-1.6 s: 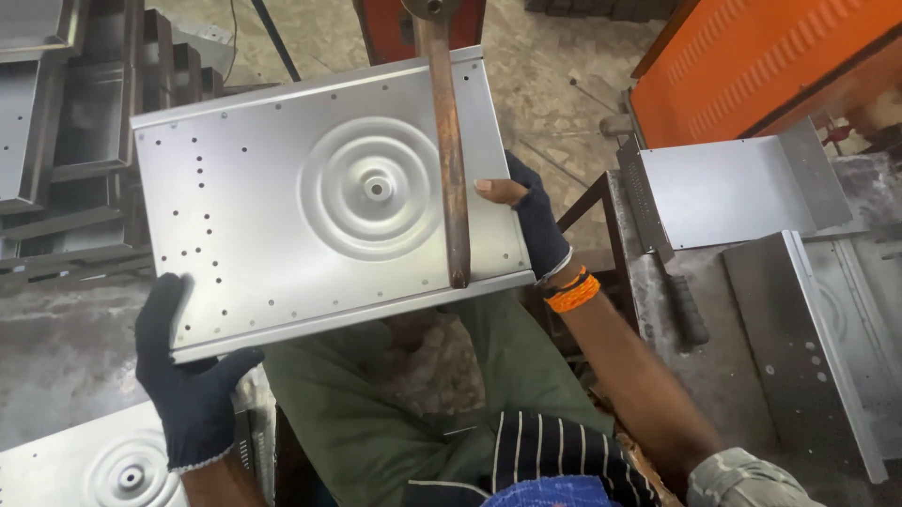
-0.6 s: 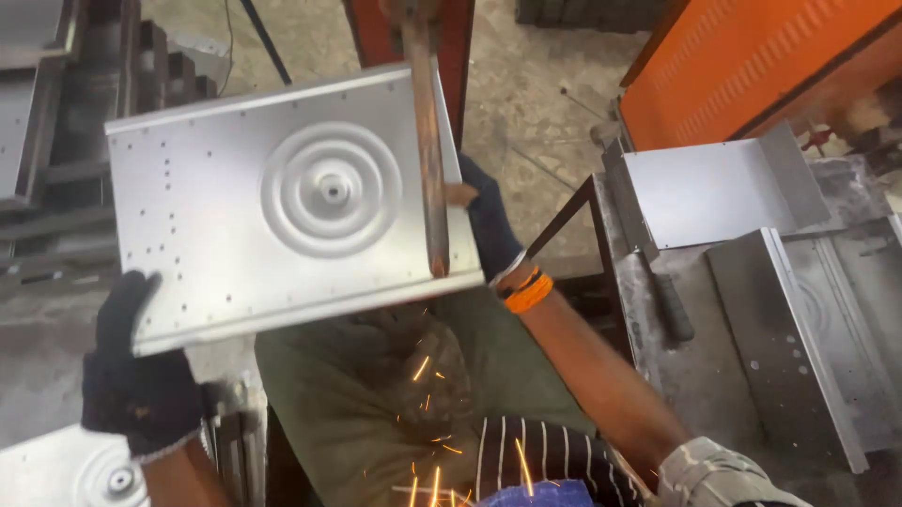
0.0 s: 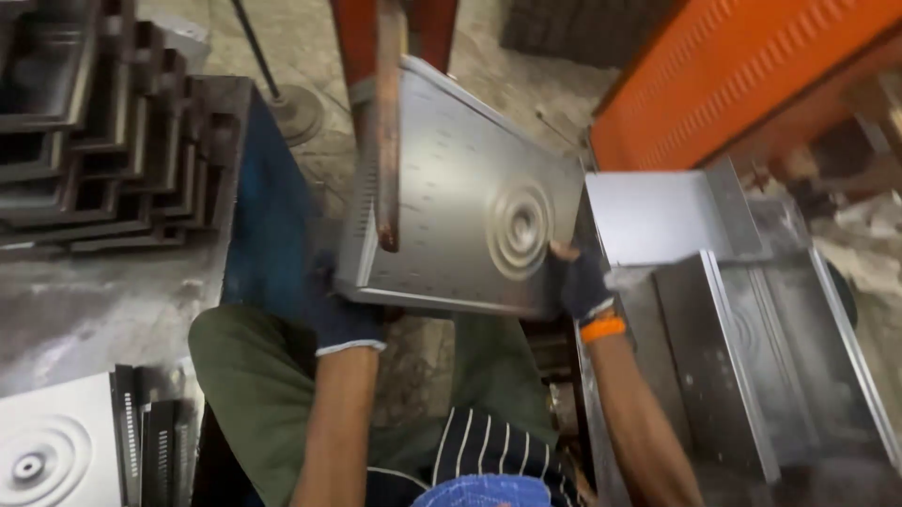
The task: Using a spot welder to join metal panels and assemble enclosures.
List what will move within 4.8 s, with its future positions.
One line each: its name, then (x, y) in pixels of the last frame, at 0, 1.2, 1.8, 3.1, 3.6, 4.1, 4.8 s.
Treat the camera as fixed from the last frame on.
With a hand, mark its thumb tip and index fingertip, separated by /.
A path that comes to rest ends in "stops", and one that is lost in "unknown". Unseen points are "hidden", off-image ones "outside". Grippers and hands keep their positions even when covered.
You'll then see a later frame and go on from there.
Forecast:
welded steel enclosure with vents: (458, 204) (482, 242) (484, 240) (474, 201) (479, 238) (485, 262) (402, 364)
left hand: (326, 259)/(339, 249) (375, 189)/(380, 191) (379, 191)/(388, 194) (363, 147)/(372, 155) (370, 177)/(376, 191) (368, 204)/(376, 218) (244, 348)/(246, 322)
right hand: (557, 242)/(552, 233) (453, 194)/(484, 216) (453, 194)/(484, 218) (443, 164)/(473, 188) (451, 192)/(481, 214) (454, 224)/(486, 243) (543, 293)/(544, 317)

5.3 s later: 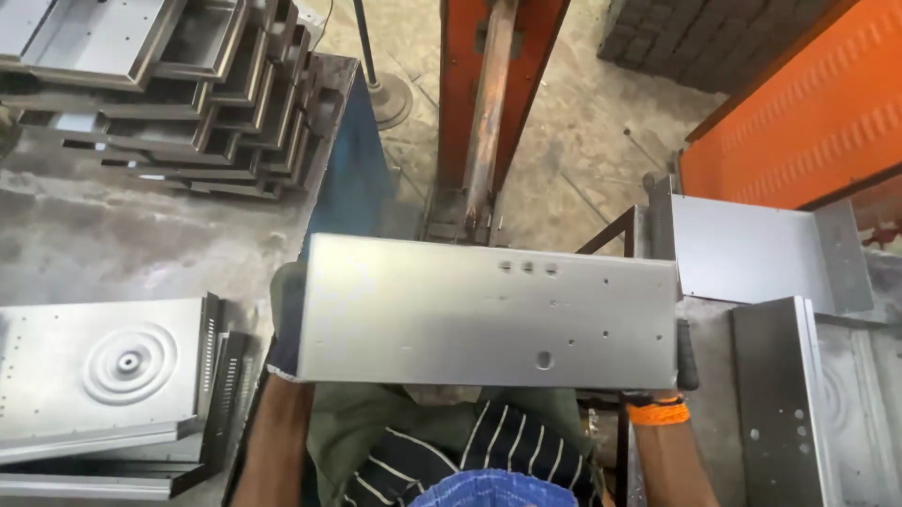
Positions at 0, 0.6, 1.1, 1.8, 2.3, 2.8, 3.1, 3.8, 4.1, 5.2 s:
welded steel enclosure with vents: (486, 313) (377, 227) (375, 199) (384, 203) (390, 200) (403, 177) (408, 179) (407, 187) (392, 256) outside
left hand: (336, 258)/(341, 291) (449, 194)/(419, 212) (444, 161)/(415, 191) (449, 165)/(426, 188) (454, 165)/(433, 182) (471, 133)/(444, 155) (474, 139)/(446, 158) (474, 156)/(446, 172) (453, 208)/(420, 250) (711, 433)/(710, 422)
right hand: (632, 292)/(602, 273) (496, 178)/(487, 204) (503, 165)/(487, 178) (508, 163)/(502, 188) (514, 163)/(503, 181) (524, 133)/(514, 161) (526, 143)/(518, 165) (524, 163)/(515, 183) (545, 189)/(506, 207) outside

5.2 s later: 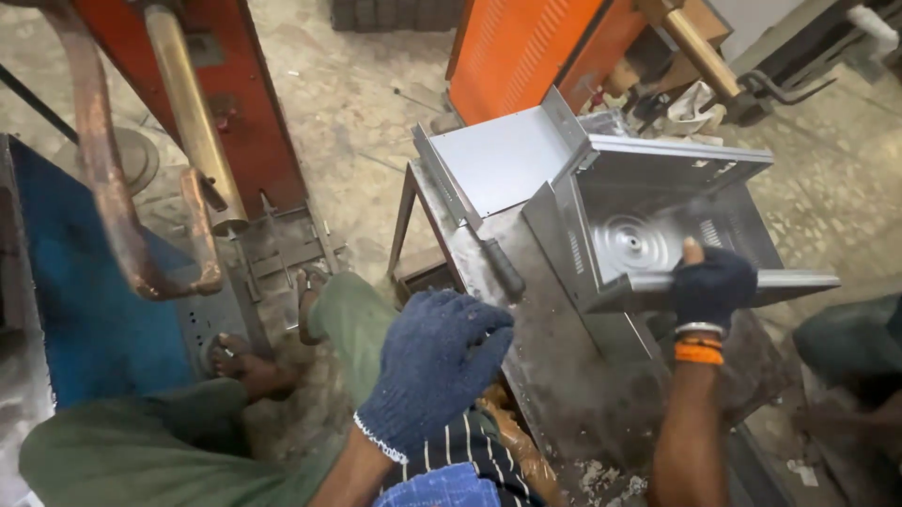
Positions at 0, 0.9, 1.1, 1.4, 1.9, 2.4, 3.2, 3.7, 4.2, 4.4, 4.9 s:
welded steel enclosure with vents: (676, 228) (580, 229) stops
steel base panel with embossed rings: outside outside outside outside hidden outside (95, 221) (131, 204) (158, 190) (167, 186) (47, 220)
left hand: (506, 336)/(505, 326) (109, 434)/(102, 438) outside outside outside (128, 398)/(130, 362) (239, 305)/(253, 299) (28, 280)/(60, 286) outside outside outside
right hand: (694, 239)/(694, 263) (216, 496)/(224, 463) outside/(240, 482) outside/(213, 490) outside (259, 289)/(273, 266) (262, 320)/(258, 294) unknown

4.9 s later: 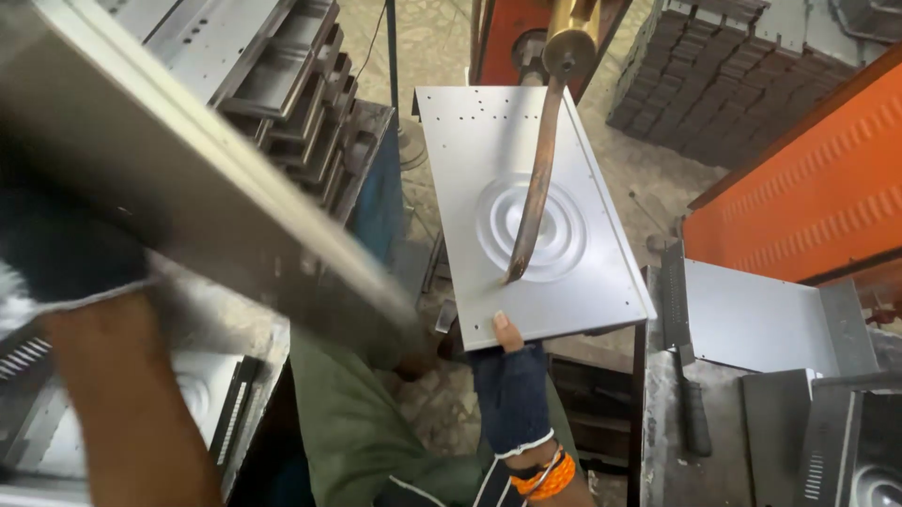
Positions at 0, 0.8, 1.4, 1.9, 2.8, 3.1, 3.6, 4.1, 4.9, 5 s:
steel base panel with embossed rings: (528, 214) (497, 223) (498, 214) (499, 204) (514, 200) (517, 198) (520, 192) (533, 204) (592, 166) (596, 162)
narrow flanged steel side panel: (197, 190) (401, 383) (353, 309) (400, 293) (414, 225) (416, 218) (418, 209) (436, 209) (497, 168) (499, 163)
left hand: (261, 207)/(271, 215) (394, 350)/(387, 361) (358, 289)/(377, 302) (376, 287)/(409, 297) (394, 215)/(422, 214) (399, 217)/(425, 214) (439, 260)/(430, 233) (461, 248)/(443, 190) (517, 193)/(492, 142) (519, 193)/(493, 141)
right hand: (504, 320)/(501, 298) (507, 327)/(503, 306) (513, 332)/(504, 317) (511, 326)/(504, 309) (503, 328)/(487, 328) (502, 333)/(496, 325) (499, 324)/(498, 316) (603, 321)/(600, 299) (639, 261)/(646, 242) (640, 258)/(646, 241)

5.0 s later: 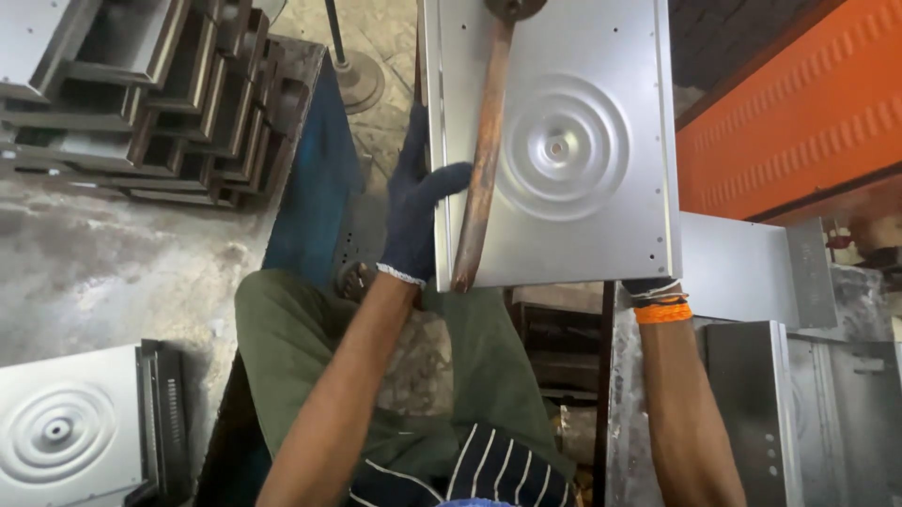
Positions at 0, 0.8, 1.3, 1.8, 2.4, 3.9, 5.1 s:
steel base panel with embossed rings: (554, 130) (447, 209) (423, 212) (524, 189) (568, 187) (579, 187) (618, 195)
narrow flanged steel side panel: (437, 138) (376, 297) (382, 325) (520, 312) (567, 306) (578, 304) (624, 308)
left hand: (462, 176)/(431, 108) (458, 321)/(374, 286) (212, 235)/(187, 198) (362, 238)/(346, 195) (415, 247)/(396, 211) (421, 253)/(404, 209) (526, 329)/(438, 225)
right hand: (614, 228)/(621, 209) (619, 279)/(597, 248) (552, 297)/(538, 271) (668, 237)/(658, 209) (710, 230)/(690, 231) (720, 226)/(701, 225) (762, 221)/(737, 198)

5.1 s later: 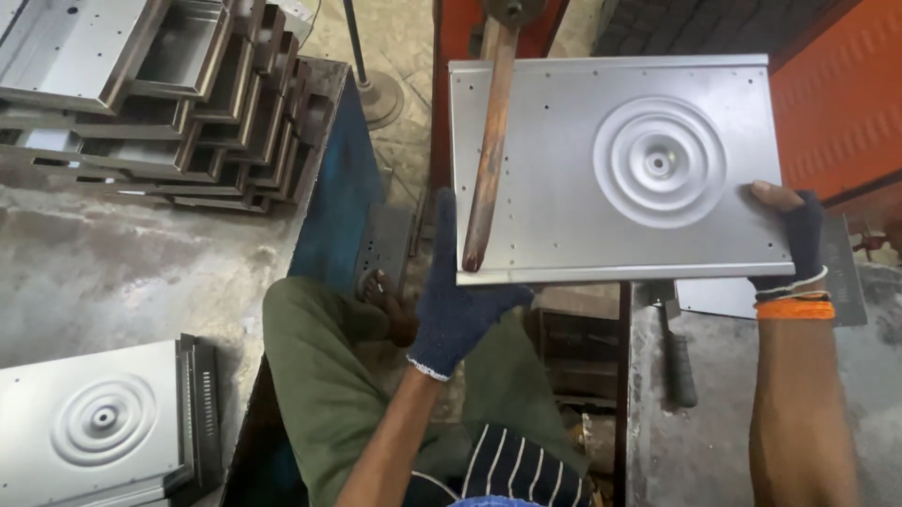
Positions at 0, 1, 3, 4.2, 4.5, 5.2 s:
steel base panel with embossed rings: (617, 165) (495, 157) (458, 149) (458, 158) (441, 160) (416, 149)
narrow flanged steel side panel: (624, 273) (496, 273) (464, 266) (462, 271) (442, 270) (419, 263)
left hand: (530, 292)/(446, 195) (401, 269)/(336, 198) (319, 232)/(292, 163) (322, 236)/(296, 170) (311, 232)/(287, 162) (273, 227)/(255, 158)
right hand: (762, 188)/(738, 168) (643, 190)/(625, 185) (778, 69)/(774, 13) (613, 193)/(591, 180) (589, 197)/(564, 186) (564, 195)/(540, 181)

